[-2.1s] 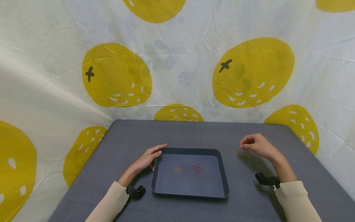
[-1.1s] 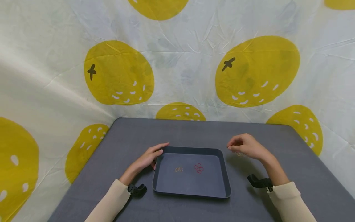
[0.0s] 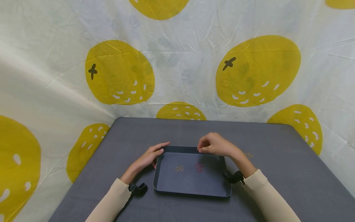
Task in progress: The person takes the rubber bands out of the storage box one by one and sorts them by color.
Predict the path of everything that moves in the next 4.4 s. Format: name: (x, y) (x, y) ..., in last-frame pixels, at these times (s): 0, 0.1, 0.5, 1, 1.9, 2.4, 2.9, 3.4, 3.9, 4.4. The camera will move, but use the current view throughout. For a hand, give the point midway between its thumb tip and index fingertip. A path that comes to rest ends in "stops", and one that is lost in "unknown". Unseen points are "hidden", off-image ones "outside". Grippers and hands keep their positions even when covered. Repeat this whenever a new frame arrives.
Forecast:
yellow rubber band: (177, 169) (177, 169) (177, 169) (177, 169) hidden hidden (179, 165) (185, 161) (192, 158) (199, 155)
right hand: (203, 152) (199, 153) (188, 158) (181, 165) (180, 169) (179, 167) (181, 164) (188, 161) (195, 159) (203, 156)

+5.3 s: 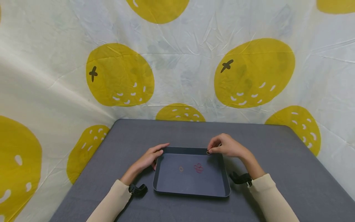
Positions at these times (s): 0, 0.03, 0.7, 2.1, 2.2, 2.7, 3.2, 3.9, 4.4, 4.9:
yellow rubber band: (208, 153) (209, 153) (219, 150) (249, 150) (251, 150) (254, 155) stops
right hand: (213, 153) (213, 152) (224, 150) (254, 150) (256, 151) (258, 155) (259, 155) (259, 155) (262, 155) (261, 152)

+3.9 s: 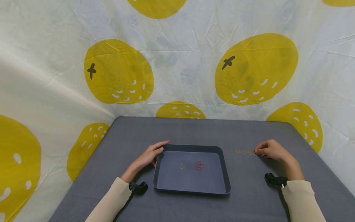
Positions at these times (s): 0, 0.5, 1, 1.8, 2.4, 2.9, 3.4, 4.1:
right hand: (260, 153) (262, 153) (262, 150) (255, 147) (252, 147) (251, 148) (250, 148) (248, 148)

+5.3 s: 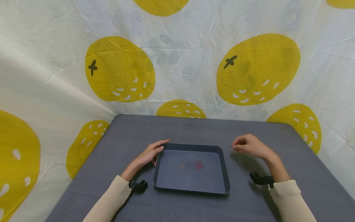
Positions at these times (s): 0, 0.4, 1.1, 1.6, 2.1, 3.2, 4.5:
yellow rubber band: (181, 165) (181, 165) (181, 165) (181, 165) (181, 165) (183, 162) (204, 152)
right hand: (236, 148) (230, 149) (205, 153) (186, 162) (184, 165) (186, 163) (208, 151)

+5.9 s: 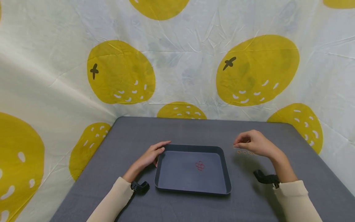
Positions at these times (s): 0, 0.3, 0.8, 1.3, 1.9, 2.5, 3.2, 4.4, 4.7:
yellow rubber band: (235, 148) (240, 147) (254, 148) (259, 151) (261, 155) stops
right hand: (239, 147) (246, 146) (259, 147) (264, 150) (266, 155) (266, 154) (268, 153) (261, 146) (258, 145)

